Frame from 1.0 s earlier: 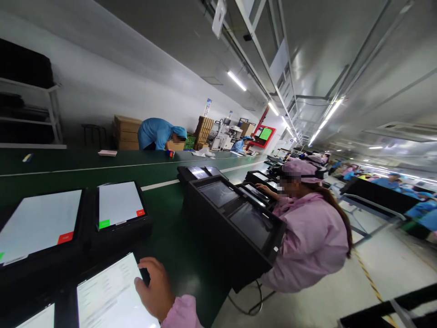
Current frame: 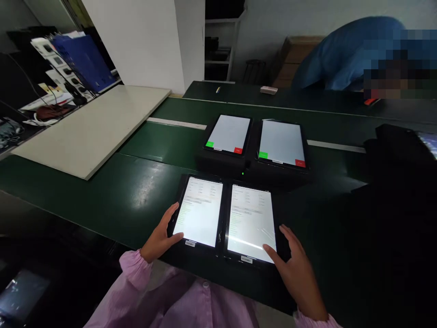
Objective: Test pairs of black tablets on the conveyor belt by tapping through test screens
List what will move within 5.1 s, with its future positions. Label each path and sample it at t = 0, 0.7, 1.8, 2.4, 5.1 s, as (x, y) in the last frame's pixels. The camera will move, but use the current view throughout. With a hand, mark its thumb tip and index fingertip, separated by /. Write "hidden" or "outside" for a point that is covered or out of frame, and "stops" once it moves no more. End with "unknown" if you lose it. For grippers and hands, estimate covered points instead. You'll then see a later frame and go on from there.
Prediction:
left hand: (183, 231)/(177, 204) (181, 219)/(177, 202) (170, 209)/(169, 201) (196, 238)/(195, 216) unknown
right hand: (267, 243)/(279, 227) (266, 236)/(275, 222) (265, 233)/(276, 218) (239, 245)/(241, 226) (292, 197)/(291, 194)

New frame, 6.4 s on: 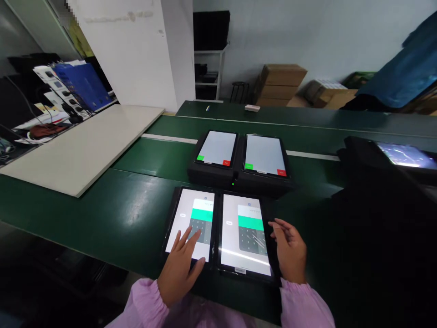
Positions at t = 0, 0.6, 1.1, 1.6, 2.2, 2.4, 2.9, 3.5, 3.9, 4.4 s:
left hand: (200, 257)/(202, 232) (196, 240)/(199, 224) (207, 236)/(210, 221) (237, 233)/(244, 221) (250, 229)/(259, 219) (250, 229)/(261, 220) (221, 231)/(230, 220) (214, 235)/(225, 224) (189, 229)/(197, 216) (191, 226)/(203, 216)
right hand: (275, 224)/(275, 220) (268, 234)/(268, 224) (274, 248)/(272, 236) (271, 245)/(268, 232) (267, 229)/(263, 217) (266, 227)/(263, 215) (258, 237)/(254, 224) (256, 232)/(253, 220) (255, 232)/(253, 220) (210, 226)/(205, 214)

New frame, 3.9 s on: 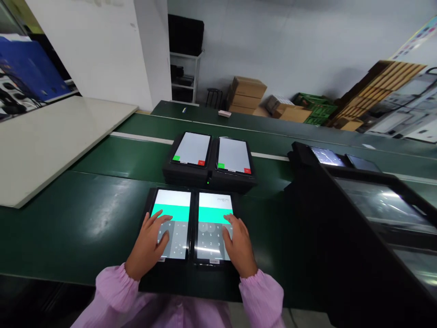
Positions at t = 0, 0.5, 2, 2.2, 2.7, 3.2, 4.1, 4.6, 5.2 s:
left hand: (165, 232)/(173, 218) (168, 229)/(180, 217) (142, 241)/(150, 227) (143, 242)/(151, 228) (141, 234)/(144, 221) (146, 215)/(147, 205) (148, 207)/(151, 200) stops
right hand: (227, 227)/(226, 217) (187, 226)/(182, 215) (170, 241)/(164, 229) (169, 240)/(163, 228) (181, 228)/(179, 218) (202, 223)/(200, 212) (189, 236)/(182, 226) (179, 225)/(174, 215) (241, 223)/(243, 218)

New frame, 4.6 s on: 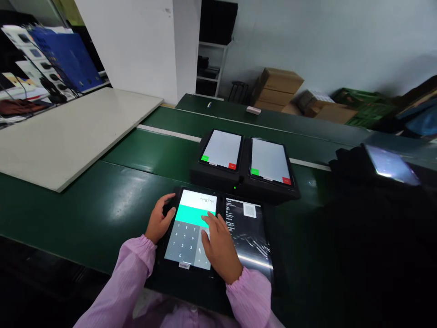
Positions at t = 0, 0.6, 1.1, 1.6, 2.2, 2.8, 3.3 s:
left hand: (173, 207)/(174, 196) (174, 206)/(176, 196) (183, 200)/(179, 190) (175, 213)/(178, 203) (180, 220)/(175, 202) (182, 188)/(184, 181) (182, 194)/(183, 185)
right hand: (207, 230)/(201, 218) (276, 237)/(275, 230) (276, 239)/(272, 231) (276, 241)/(272, 231) (270, 240)/(272, 231) (262, 207)/(263, 199) (259, 210)/(261, 201)

